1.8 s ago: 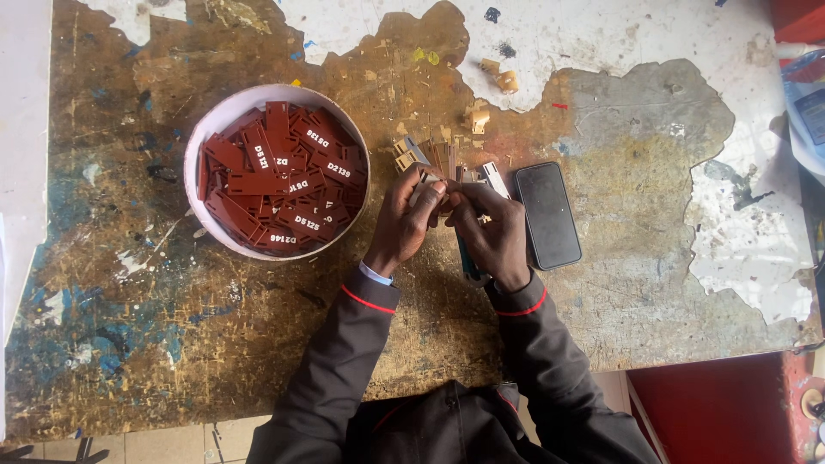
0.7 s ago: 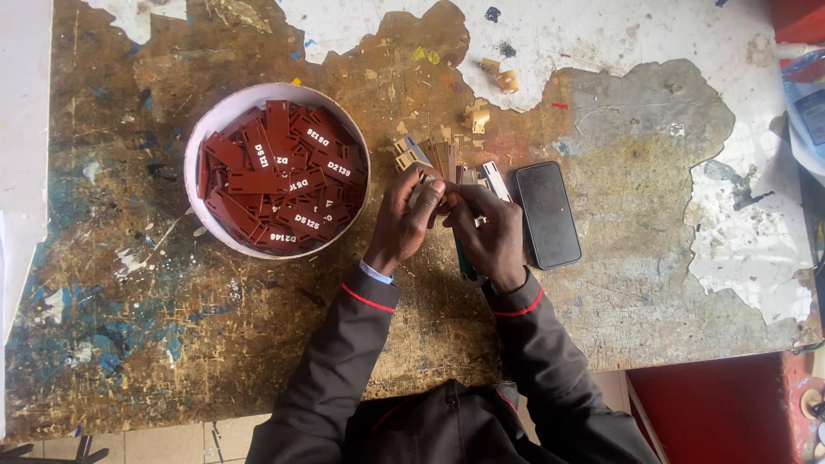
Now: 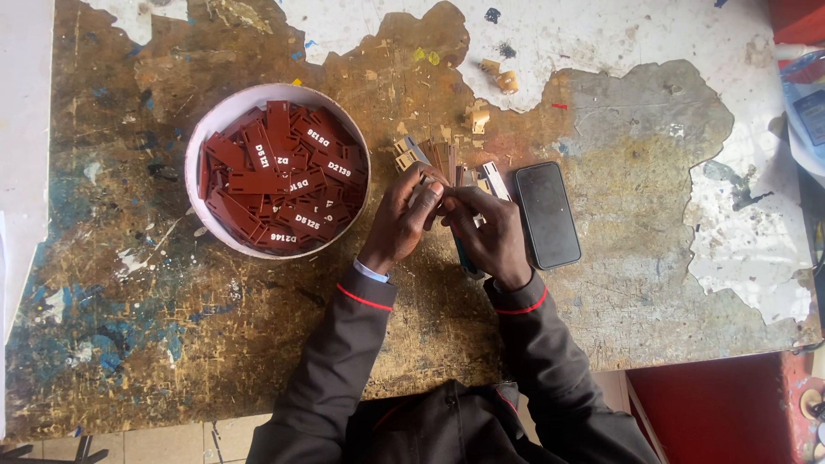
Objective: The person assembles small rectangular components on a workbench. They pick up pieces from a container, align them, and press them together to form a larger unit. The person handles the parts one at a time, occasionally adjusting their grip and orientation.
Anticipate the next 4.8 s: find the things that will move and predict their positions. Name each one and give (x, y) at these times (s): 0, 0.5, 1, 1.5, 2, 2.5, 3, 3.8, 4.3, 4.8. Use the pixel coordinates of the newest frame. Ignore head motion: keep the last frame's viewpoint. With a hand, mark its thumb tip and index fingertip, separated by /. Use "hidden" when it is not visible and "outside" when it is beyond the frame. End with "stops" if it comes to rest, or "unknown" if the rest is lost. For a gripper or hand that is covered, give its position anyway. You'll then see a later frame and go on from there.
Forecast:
dark red numbered tag: (424, 188) (424, 188) (425, 187) (424, 188) (423, 191) (426, 191) (428, 195) (433, 212) (437, 191) (451, 195)
green utility knife: (462, 245) (460, 246) (461, 246) (461, 247) (462, 248) (463, 245) (471, 242) (484, 238) stops
left hand: (439, 186)/(447, 191) (442, 184)/(450, 185) (441, 185)/(449, 189) (440, 185)/(448, 190) (438, 187)/(444, 191) (436, 187)/(453, 184) (434, 189)/(449, 167) (445, 202)/(467, 177) (443, 192)/(463, 172) (461, 197)/(479, 169)
right hand: (444, 201)/(437, 202) (454, 196)/(442, 193) (450, 196)/(442, 196) (447, 198)/(438, 198) (442, 202)/(435, 204) (448, 207)/(437, 200) (442, 207)/(431, 204) (477, 191)/(475, 192) (467, 193)/(473, 182) (474, 187)/(472, 182)

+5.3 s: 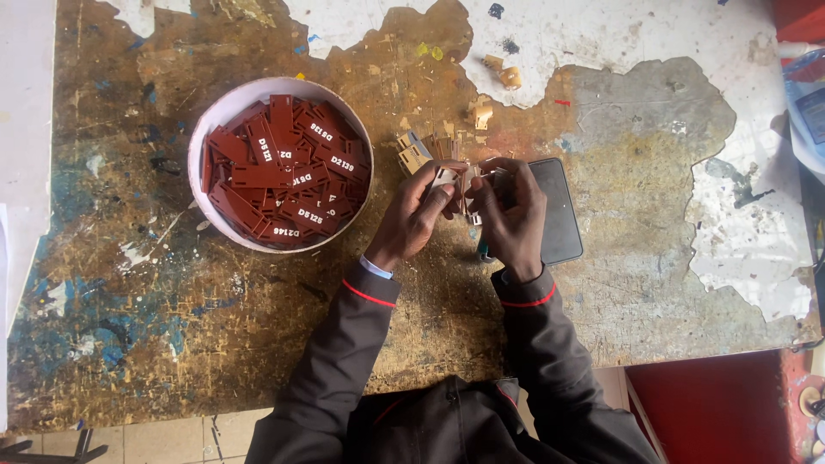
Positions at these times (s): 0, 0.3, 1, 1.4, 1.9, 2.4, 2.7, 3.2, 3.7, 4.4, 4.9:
dark red numbered tag: (442, 182) (436, 184) (412, 178) (416, 179) (418, 178) (420, 179) (420, 179) (419, 179) (427, 183) stops
green utility knife: (487, 232) (485, 232) (472, 205) (473, 199) (473, 203) (476, 202) (477, 201) (480, 200) (481, 202) (492, 201) (495, 203)
left hand: (451, 184)/(465, 166) (454, 185)/(465, 165) (441, 169)/(438, 169) (445, 172)/(443, 171) (444, 174)/(442, 170) (445, 173)/(445, 169) (445, 175)/(447, 168) (444, 174)/(445, 163) (453, 187)/(457, 162) (449, 178)/(451, 148) (455, 184)/(458, 179)
right hand: (476, 178)/(483, 168) (473, 179)/(473, 170) (443, 196)/(446, 189) (447, 190)/(447, 177) (450, 187)/(451, 177) (451, 187)/(449, 172) (451, 186)/(449, 170) (448, 190)/(452, 186) (448, 188)/(449, 174) (469, 184)/(470, 177) (460, 183)/(469, 187)

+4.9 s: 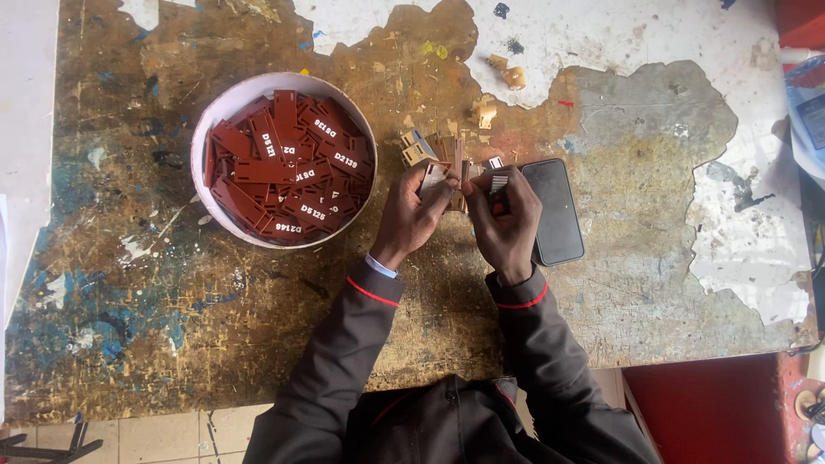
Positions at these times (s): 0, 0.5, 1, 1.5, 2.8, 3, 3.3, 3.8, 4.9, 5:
dark red numbered tag: (433, 178) (427, 178) (429, 180) (443, 190) (447, 200) (446, 196) (444, 194) (441, 186) (437, 180) (436, 180)
green utility knife: (499, 201) (498, 201) (488, 206) (493, 211) (485, 222) (484, 227) (481, 228) (481, 230) (491, 230) (491, 230)
tan backing paper: hidden hidden hidden hidden (456, 184) (454, 188) (451, 189) (445, 195) (446, 202) (446, 202)
left hand: (459, 181)/(461, 177) (454, 182)/(454, 185) (454, 183)/(462, 181) (462, 188)/(474, 182) (449, 173)/(471, 179) (444, 170)/(475, 176) (441, 167)/(475, 173) (433, 161)/(471, 172) (421, 153)/(458, 157) (421, 154)/(456, 157)
right hand: (464, 181)/(473, 184) (464, 181)/(471, 185) (467, 196)/(477, 153) (458, 185)/(464, 174) (462, 190)/(464, 194) (457, 194)/(460, 200) (456, 193)/(456, 199) (459, 196)/(457, 204) (458, 202)/(464, 204) (459, 203)/(463, 205)

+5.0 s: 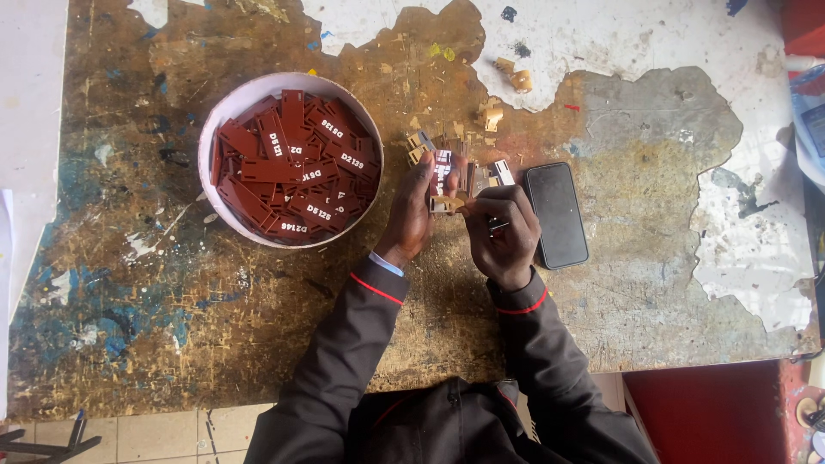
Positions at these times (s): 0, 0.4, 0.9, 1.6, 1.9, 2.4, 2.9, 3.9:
dark red numbered tag: (441, 180) (423, 177) (417, 173) (417, 170) (445, 157) (463, 83) (426, 153) (436, 158)
green utility knife: (496, 231) (504, 226) (517, 212) (518, 217) (511, 213) (512, 210) (496, 192) (487, 194)
tan backing paper: (451, 202) (475, 206) (470, 184) (463, 156) (465, 152) (463, 137) (461, 123) (461, 123)
left hand: (426, 154)/(462, 158) (410, 148)/(449, 154) (403, 143)/(440, 146) (407, 151)/(437, 144) (457, 158)/(449, 142) (480, 102)/(466, 57) (440, 152)/(445, 130) (444, 157)/(451, 150)
right hand: (464, 203)/(469, 205) (497, 196)/(501, 199) (512, 167)/(527, 136) (523, 180)/(538, 162) (508, 180)/(513, 176) (510, 179)/(511, 177) (465, 191)/(478, 178) (466, 173)/(472, 191)

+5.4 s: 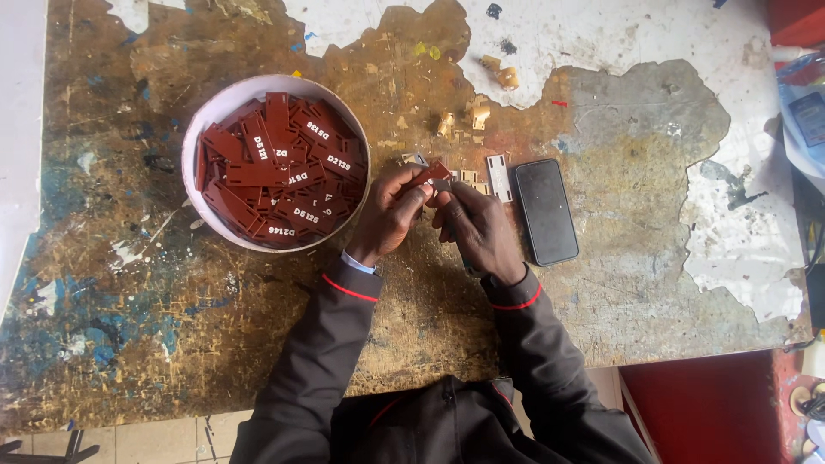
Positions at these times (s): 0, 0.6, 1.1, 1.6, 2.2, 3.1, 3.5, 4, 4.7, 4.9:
left hand: (438, 186)/(448, 185) (444, 193)/(451, 202) (436, 189)/(438, 196) (439, 189)/(445, 193) (438, 194)/(446, 202) (440, 192)/(448, 197) (439, 191)/(447, 197) (433, 191)/(439, 200) (434, 201)/(440, 189) (426, 198)/(436, 183)
right hand: (443, 193)/(434, 216) (442, 198)/(437, 222) (443, 203)/(433, 211) stops

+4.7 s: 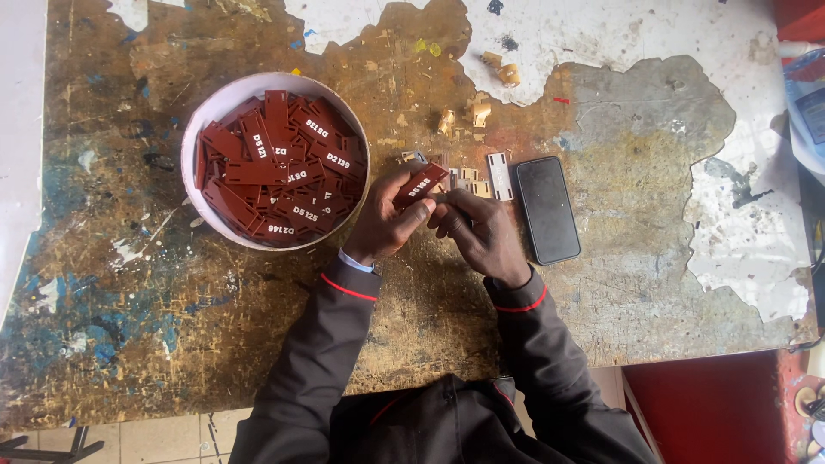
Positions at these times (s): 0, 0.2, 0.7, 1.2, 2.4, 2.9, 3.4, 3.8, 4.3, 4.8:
dark red numbered tag: (420, 184) (415, 181) (406, 172) (431, 179) stops
left hand: (434, 198)/(441, 185) (426, 195)/(436, 179) (427, 171)/(427, 165) (432, 189)/(435, 173) (437, 192)/(441, 190) (441, 192)/(445, 194) (435, 189)/(437, 188) stops

